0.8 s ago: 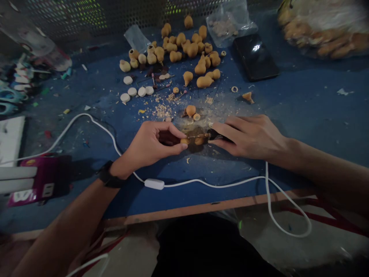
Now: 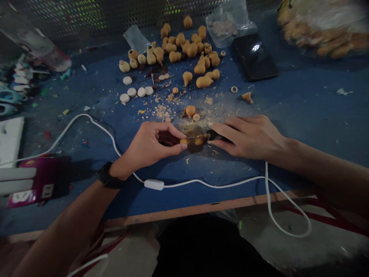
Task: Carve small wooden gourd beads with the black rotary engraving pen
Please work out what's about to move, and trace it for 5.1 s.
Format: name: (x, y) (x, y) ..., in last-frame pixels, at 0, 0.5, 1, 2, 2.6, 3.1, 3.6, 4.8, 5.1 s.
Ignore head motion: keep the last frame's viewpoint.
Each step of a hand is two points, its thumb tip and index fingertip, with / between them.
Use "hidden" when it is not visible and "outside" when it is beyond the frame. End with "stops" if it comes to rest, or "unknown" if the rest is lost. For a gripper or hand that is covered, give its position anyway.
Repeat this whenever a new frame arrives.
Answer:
black rotary engraving pen: (220, 137) (220, 137) (220, 137) (221, 136) (220, 137) (221, 137) (223, 131) (222, 143) (223, 144)
right hand: (210, 138)/(208, 130) (210, 138)/(208, 129) (211, 138)/(208, 129) (212, 138)/(211, 127) (210, 138)/(208, 128) (209, 139)/(208, 128) (212, 134)/(212, 124) (211, 145)/(211, 134) (211, 147)/(210, 136)

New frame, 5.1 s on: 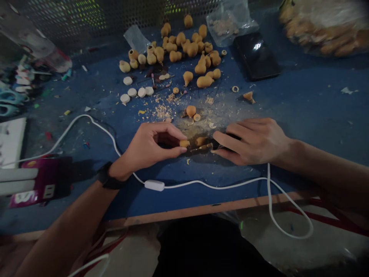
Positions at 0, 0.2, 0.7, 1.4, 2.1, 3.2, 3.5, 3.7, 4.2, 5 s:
black rotary engraving pen: (224, 145) (224, 146) (224, 146) (225, 140) (222, 138) stops
right hand: (212, 147)/(211, 136) (212, 150)/(212, 137) (212, 150)/(212, 137) (212, 142)/(213, 131) (212, 140)/(212, 130) (212, 137)/(212, 126) stops

